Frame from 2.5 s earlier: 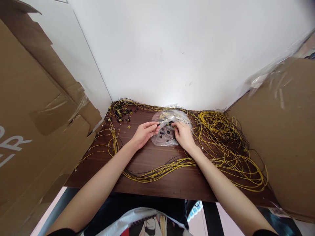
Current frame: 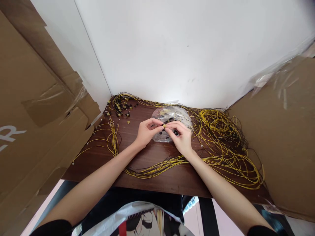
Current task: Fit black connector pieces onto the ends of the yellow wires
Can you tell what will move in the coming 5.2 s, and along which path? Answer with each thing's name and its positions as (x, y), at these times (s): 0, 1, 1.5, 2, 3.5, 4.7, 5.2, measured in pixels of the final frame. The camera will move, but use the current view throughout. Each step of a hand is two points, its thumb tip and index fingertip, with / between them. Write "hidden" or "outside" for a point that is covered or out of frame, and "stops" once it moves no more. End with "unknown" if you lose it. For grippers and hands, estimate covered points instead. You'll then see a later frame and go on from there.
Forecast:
right hand: (168, 128)/(165, 128) (167, 129)/(165, 131) (166, 129)/(165, 130) (179, 121)/(175, 120) (171, 129)/(169, 129) (170, 127)/(167, 125) (168, 128)/(168, 123)

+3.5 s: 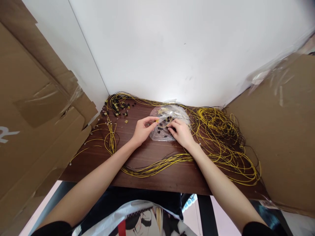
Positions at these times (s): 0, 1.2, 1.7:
small black connector piece: (157, 121) (162, 126) (162, 126)
left hand: (159, 123)/(160, 121) (162, 128)/(162, 126) (163, 128)/(162, 127)
right hand: (169, 128)/(167, 128) (168, 126)/(165, 124) (166, 127)/(166, 122)

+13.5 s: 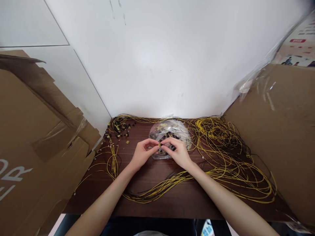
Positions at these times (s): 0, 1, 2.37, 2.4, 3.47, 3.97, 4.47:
small black connector piece: (159, 144) (160, 147) (159, 147) (159, 147) (154, 143) (109, 118) (111, 118)
thin yellow wire: (193, 148) (193, 149) (189, 149) (189, 149) (188, 150) (261, 76) (232, 115)
left hand: (161, 147)/(159, 145) (161, 149)/(159, 148) (160, 151)/(161, 145) (160, 151)/(161, 145) (155, 146)/(157, 141) (110, 120)/(110, 114) (112, 119)/(109, 117)
right hand: (162, 147)/(161, 145) (162, 148)/(160, 149) (161, 147)/(160, 146) (161, 147)/(160, 146) (157, 153)/(155, 153) unknown

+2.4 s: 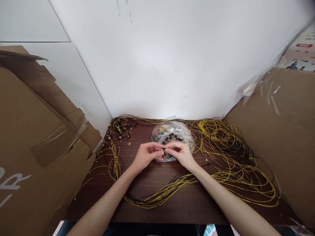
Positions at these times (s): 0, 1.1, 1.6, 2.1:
small black connector piece: (163, 149) (159, 146) (112, 119) (114, 119)
thin yellow wire: (195, 152) (195, 153) (274, 80) (243, 119)
left hand: (165, 154)/(165, 148) (160, 149)/(162, 144) (113, 122)/(113, 115) (114, 120)/(112, 117)
right hand: (166, 149)/(164, 148) (162, 156)/(159, 156) unknown

